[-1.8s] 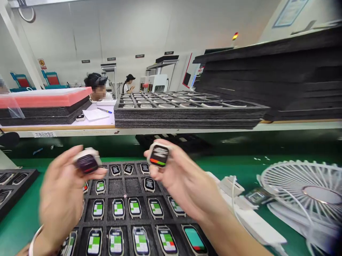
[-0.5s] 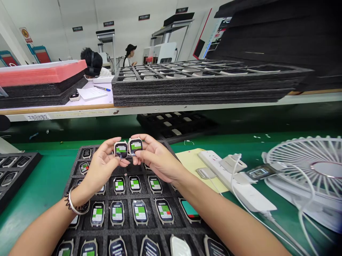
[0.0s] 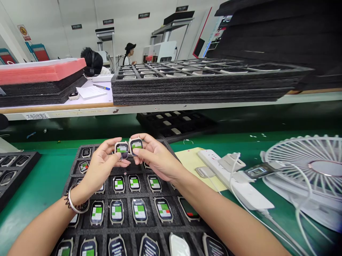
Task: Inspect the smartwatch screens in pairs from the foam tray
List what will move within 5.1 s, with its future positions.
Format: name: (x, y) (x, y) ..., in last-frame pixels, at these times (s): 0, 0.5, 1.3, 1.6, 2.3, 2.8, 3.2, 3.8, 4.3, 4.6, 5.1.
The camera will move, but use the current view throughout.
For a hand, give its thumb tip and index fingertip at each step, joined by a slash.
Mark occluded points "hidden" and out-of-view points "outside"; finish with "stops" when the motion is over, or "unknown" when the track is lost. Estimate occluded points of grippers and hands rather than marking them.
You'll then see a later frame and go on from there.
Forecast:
silver square smartwatch: (122, 150) (121, 150) (107, 49) (97, 3) (116, 144) (118, 155) (118, 160) (118, 160) (116, 163) (117, 164) (114, 156)
silver square smartwatch: (136, 146) (135, 146) (134, 41) outside (134, 141) (133, 153) (132, 157) (131, 156) (131, 164) (133, 161) (131, 156)
left hand: (124, 151)/(121, 140) (123, 153)/(120, 140) (117, 64)/(102, 18) (117, 28)/outside (124, 157)/(118, 131) (125, 161)/(120, 145) (122, 161)/(119, 151) (121, 163)/(118, 152) (115, 160)/(115, 153) (118, 162)/(118, 154) (121, 166)/(116, 147)
right hand: (132, 151)/(132, 140) (132, 153)/(131, 139) outside/(129, 11) unknown

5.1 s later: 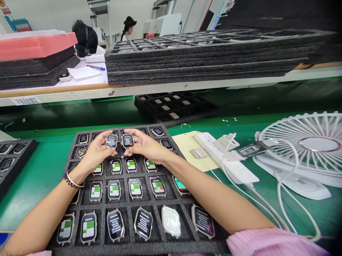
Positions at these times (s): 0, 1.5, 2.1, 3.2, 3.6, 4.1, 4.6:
silver square smartwatch: (111, 141) (113, 148) stops
silver square smartwatch: (81, 151) (87, 137) (101, 125) (113, 140) stops
silver square smartwatch: hidden (134, 129) (130, 125) (128, 134) stops
left hand: (118, 149)/(113, 132) (92, 146)/(87, 132) (110, 131)/(103, 116) (114, 138)/(115, 132) (114, 143)/(115, 133) (112, 139)/(114, 133) (115, 141)/(114, 134)
right hand: (129, 151)/(124, 132) (124, 138)/(129, 122) (127, 135)/(129, 118) (125, 134)/(124, 129) (125, 137)/(124, 129) (127, 142)/(123, 130) (126, 142)/(122, 131)

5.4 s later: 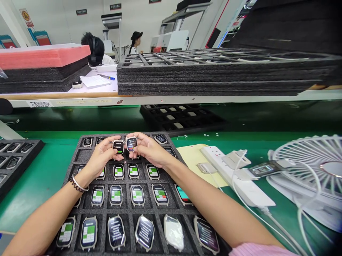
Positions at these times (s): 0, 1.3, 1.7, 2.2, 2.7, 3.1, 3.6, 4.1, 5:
silver square smartwatch: (118, 146) hidden (121, 198) (113, 131) (119, 134) stops
silver square smartwatch: (131, 144) hidden (191, 213) (136, 130) (136, 132) stops

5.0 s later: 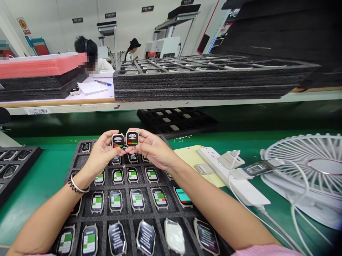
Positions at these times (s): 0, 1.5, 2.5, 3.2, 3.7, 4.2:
silver square smartwatch: (118, 141) (121, 143) (115, 100) outside (117, 125) (114, 149)
silver square smartwatch: (133, 138) (136, 140) (135, 99) outside (141, 123) (129, 147)
left hand: (124, 149)/(118, 133) (122, 147)/(122, 134) (113, 107)/(113, 86) (134, 17)/outside (128, 138)/(117, 106) (122, 151)/(118, 138)
right hand: (134, 148)/(129, 131) (134, 148)/(130, 134) (142, 87)/(131, 86) (165, 10)/outside (146, 140)/(134, 110) (129, 151)/(124, 140)

